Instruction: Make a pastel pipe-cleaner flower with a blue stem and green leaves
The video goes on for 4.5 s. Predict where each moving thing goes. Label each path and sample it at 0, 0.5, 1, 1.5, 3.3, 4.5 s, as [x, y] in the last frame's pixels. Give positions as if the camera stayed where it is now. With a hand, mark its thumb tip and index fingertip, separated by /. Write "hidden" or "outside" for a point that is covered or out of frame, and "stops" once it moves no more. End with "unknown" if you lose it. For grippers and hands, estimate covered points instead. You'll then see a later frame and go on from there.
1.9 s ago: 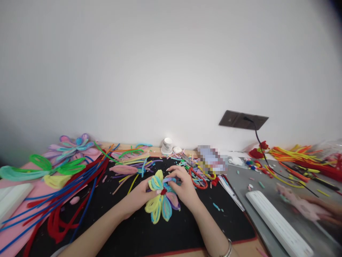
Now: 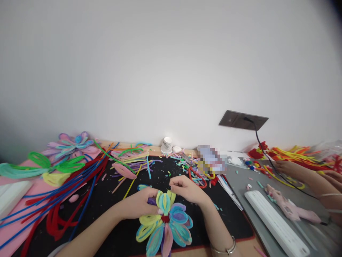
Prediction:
pastel pipe-cleaner flower: [165, 221] [165, 221] [166, 221] [165, 214] [162, 188] [160, 183]
left hand: [165, 214]/[166, 209] [164, 214]/[167, 207] [163, 213]/[169, 203] [163, 207]/[167, 198] [158, 183]/[159, 179] [157, 178]/[158, 173]
right hand: [170, 188]/[176, 194] [169, 186]/[173, 191] [167, 187]/[176, 192] [170, 182]/[179, 188] [173, 176]/[179, 181] [170, 177]/[171, 180]

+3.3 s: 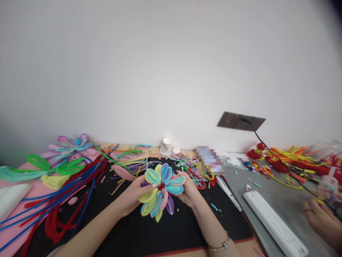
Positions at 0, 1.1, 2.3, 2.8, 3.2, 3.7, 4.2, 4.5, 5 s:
pastel pipe-cleaner flower: [161, 189] [159, 184] [156, 177] [155, 174] [153, 177] [152, 177] [151, 178] [151, 177] [149, 173]
left hand: [157, 184]/[158, 180] [156, 179]/[157, 174] [153, 175]/[153, 170] [154, 178]/[154, 172] [158, 179]/[157, 169] [157, 177]/[159, 171] [156, 177]/[158, 172] [156, 177]/[159, 173] [155, 173]/[154, 166]
right hand: [172, 177]/[178, 182] [169, 179]/[170, 182] [174, 171]/[176, 179] [172, 175]/[174, 182] [169, 177]/[171, 184] [168, 179]/[170, 186] [169, 178]/[169, 185] [168, 177]/[170, 183] [166, 177]/[167, 182]

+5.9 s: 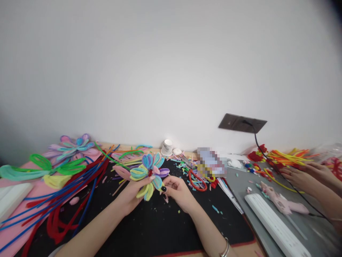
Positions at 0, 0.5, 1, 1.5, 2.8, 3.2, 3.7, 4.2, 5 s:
pastel pipe-cleaner flower: [150, 174] [147, 170] [149, 170] [150, 172] [155, 165] [160, 172] [159, 184] [156, 188] [155, 190]
left hand: [156, 176]/[156, 175] [152, 173]/[152, 169] [154, 174]/[152, 171] [154, 176]/[153, 173] [162, 187]/[161, 170] [146, 168]/[154, 168] [156, 184]/[158, 176] [155, 187]/[153, 183] [159, 186]/[157, 179]
right hand: [162, 189]/[162, 189] [163, 183]/[162, 185] [157, 191]/[157, 192] [157, 189]/[156, 195] [168, 175]/[166, 182] [176, 172]/[176, 177] [176, 174]/[176, 179] [174, 177]/[173, 181] [169, 182]/[169, 185]

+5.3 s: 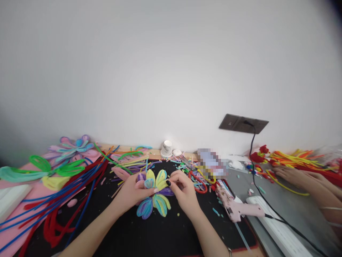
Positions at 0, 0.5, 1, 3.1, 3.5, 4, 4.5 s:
pastel pipe-cleaner flower: [153, 193] [155, 196] [154, 191] [154, 183] [157, 193] [158, 190] [158, 180]
left hand: [157, 188]/[155, 183] [158, 193]/[156, 186] [158, 186]/[158, 182] [150, 174]/[149, 181] [155, 181]/[154, 186] [150, 174]/[152, 182] [146, 171]/[151, 176]
right hand: [170, 181]/[169, 186] [171, 178]/[174, 185] [175, 173]/[173, 179] [173, 173]/[173, 181] [173, 174]/[174, 180] [176, 172]/[175, 179] [172, 175]/[168, 177]

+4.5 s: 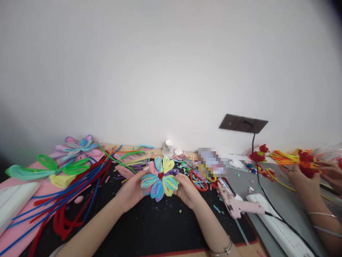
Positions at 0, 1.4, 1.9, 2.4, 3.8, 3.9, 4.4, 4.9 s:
pastel pipe-cleaner flower: [160, 178] [160, 182] [163, 178] [191, 161] [208, 159] [201, 160] [206, 160] [224, 160]
small teal pipe-cleaner petal: hidden hidden hidden [152, 188] [151, 187] [156, 186] [163, 179] [138, 186]
left hand: [149, 169]/[154, 174] [157, 178]/[154, 178] [152, 170]/[157, 176] [144, 165]/[147, 169] [152, 186]/[147, 186] [155, 179]/[150, 178] [168, 177]/[166, 187] [131, 162]/[130, 170]
right hand: [174, 174]/[170, 175] [171, 178]/[167, 177] [175, 176]/[173, 174] [198, 165]/[198, 163] [212, 164]/[212, 163] [206, 164]/[206, 163] [207, 164]/[207, 162] [225, 167]/[224, 162]

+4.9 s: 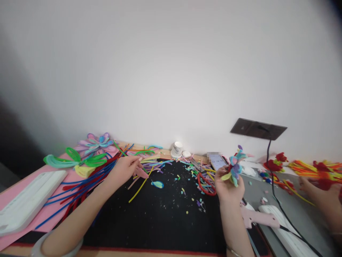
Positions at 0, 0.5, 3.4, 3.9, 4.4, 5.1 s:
pastel pipe-cleaner flower: [235, 166] [240, 168] [179, 182] [179, 180] [182, 174] [184, 174]
long blue pipe cleaner: hidden hidden hidden [72, 144] [107, 165] [156, 195]
long green pipe cleaner: [122, 151] [122, 151] hidden [101, 206] stops
left hand: [143, 160]/[142, 167] [121, 154]/[125, 152] unknown
right hand: [236, 173]/[236, 168] [239, 173]/[246, 171] [188, 177]/[186, 178] [188, 175]/[185, 173] [193, 171]/[190, 165] [194, 170]/[191, 163]

